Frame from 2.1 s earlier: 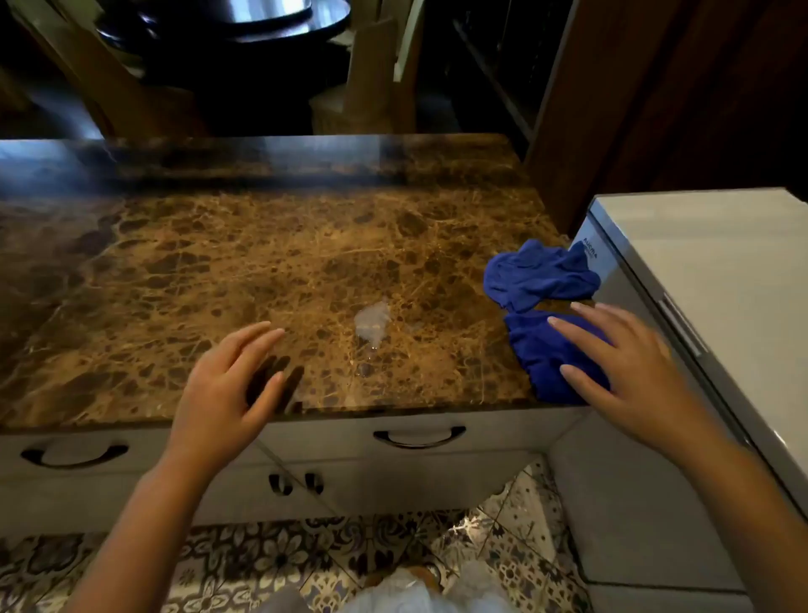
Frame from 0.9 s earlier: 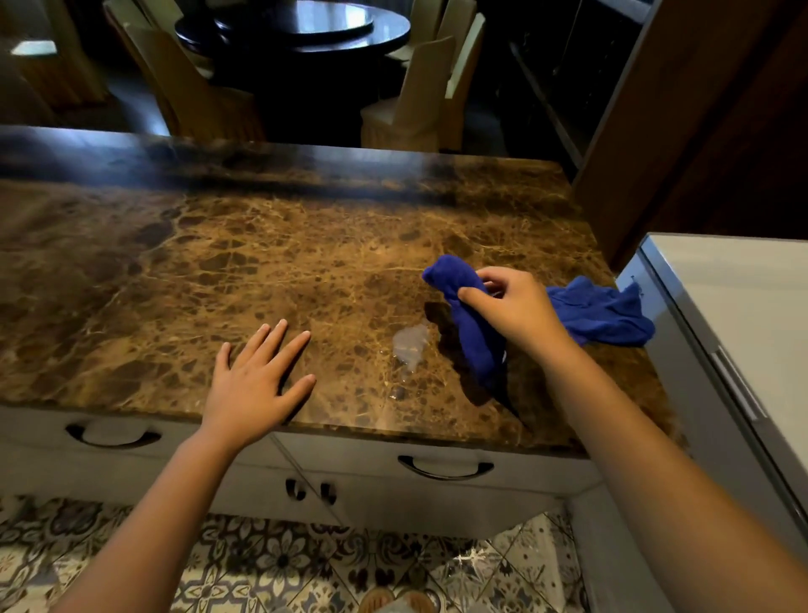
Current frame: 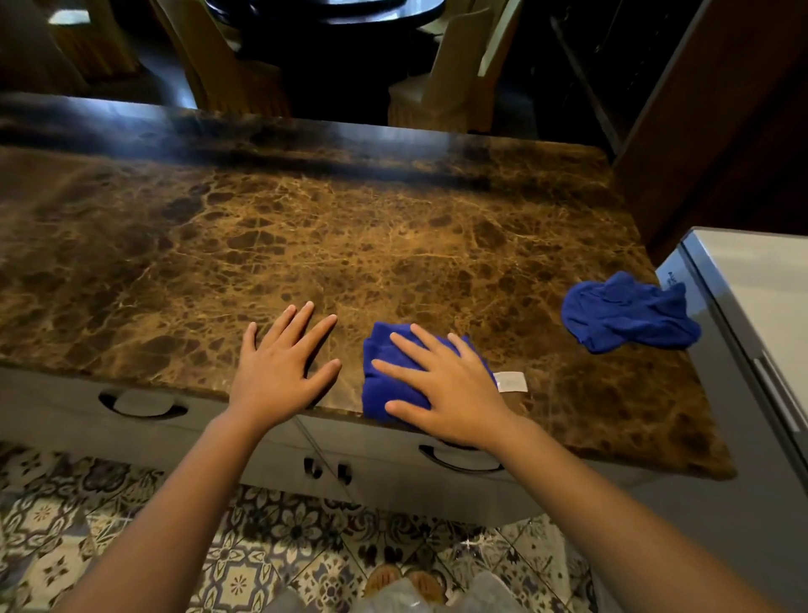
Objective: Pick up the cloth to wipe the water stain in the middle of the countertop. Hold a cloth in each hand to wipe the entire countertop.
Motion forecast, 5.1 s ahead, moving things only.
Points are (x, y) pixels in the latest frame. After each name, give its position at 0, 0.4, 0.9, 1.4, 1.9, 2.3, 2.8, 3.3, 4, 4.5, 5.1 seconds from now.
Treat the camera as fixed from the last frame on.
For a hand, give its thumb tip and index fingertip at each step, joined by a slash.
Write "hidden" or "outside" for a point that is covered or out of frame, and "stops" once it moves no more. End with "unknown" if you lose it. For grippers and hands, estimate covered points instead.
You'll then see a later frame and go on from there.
dark blue cloth: (419, 372) (444, 439) (466, 373) (512, 422) (646, 413) (657, 417) (659, 420) (654, 419) (689, 419) (683, 418) (673, 421)
lighter blue cloth: (626, 313) (626, 313) (626, 313) (626, 313) (626, 313) (626, 313) (626, 313) (642, 311) (587, 289) (336, 287) (376, 258)
left hand: (338, 358)/(333, 313) (338, 359)/(333, 312) (339, 357)/(334, 312) (337, 358)/(334, 312) (339, 358)/(333, 310) (338, 359)/(333, 311) (389, 343)/(381, 293) (646, 328)/(667, 301) (586, 294)/(598, 273) (344, 299)/(344, 281) (400, 268)/(401, 237)
right hand: (384, 404)/(375, 358) (427, 463)/(413, 419) (458, 377)/(451, 341) (515, 417)/(501, 386) (660, 410)/(641, 374) (634, 421)/(633, 362) (628, 416)/(623, 365) (620, 411)/(622, 366) (621, 394)/(606, 342) (593, 386)/(570, 336) (577, 385)/(579, 351)

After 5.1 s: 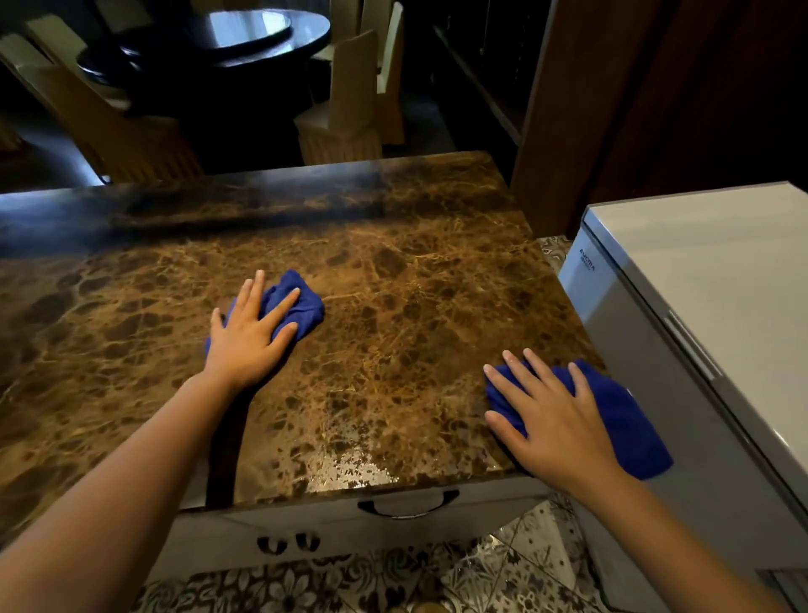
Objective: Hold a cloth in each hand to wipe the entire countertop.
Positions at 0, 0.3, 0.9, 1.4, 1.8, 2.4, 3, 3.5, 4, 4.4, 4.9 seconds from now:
lighter blue cloth: (271, 316) (308, 349) (338, 471) (243, 346) (328, 294) (382, 437) (284, 367) (366, 312) (442, 413) (454, 465) (389, 501)
left hand: (295, 322)/(295, 287) (336, 368)/(340, 331) (355, 509)/(368, 462) (265, 349)/(261, 318) (354, 301)/(354, 274) (406, 478)/(420, 426) (303, 386)/(299, 351) (399, 323)/(399, 293) (470, 450)/(490, 411) (467, 501)/(495, 477) (397, 532)/(421, 505)
right hand: (486, 407)/(488, 366) (487, 408)/(488, 366) (490, 412)/(488, 365) (488, 408)/(488, 366) (489, 405)/(490, 366) (490, 408)/(488, 364) (526, 402)/(514, 357) (532, 403)/(524, 362) (542, 399)/(525, 362) stops

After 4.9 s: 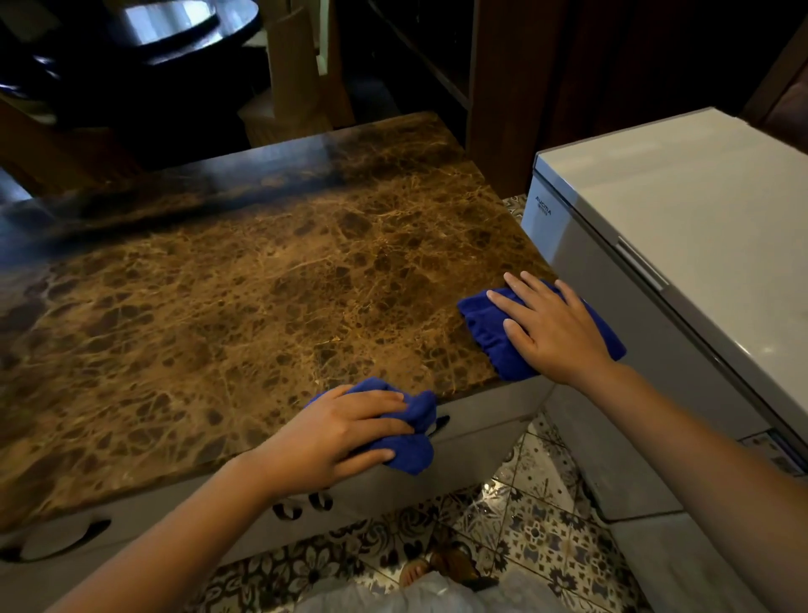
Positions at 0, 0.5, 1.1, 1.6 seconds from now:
lighter blue cloth: (385, 422) (440, 246) (477, 249) (505, 249)
left hand: (395, 442)/(414, 419) (449, 258)/(451, 236) (468, 266)/(474, 232) (496, 270)/(505, 234)

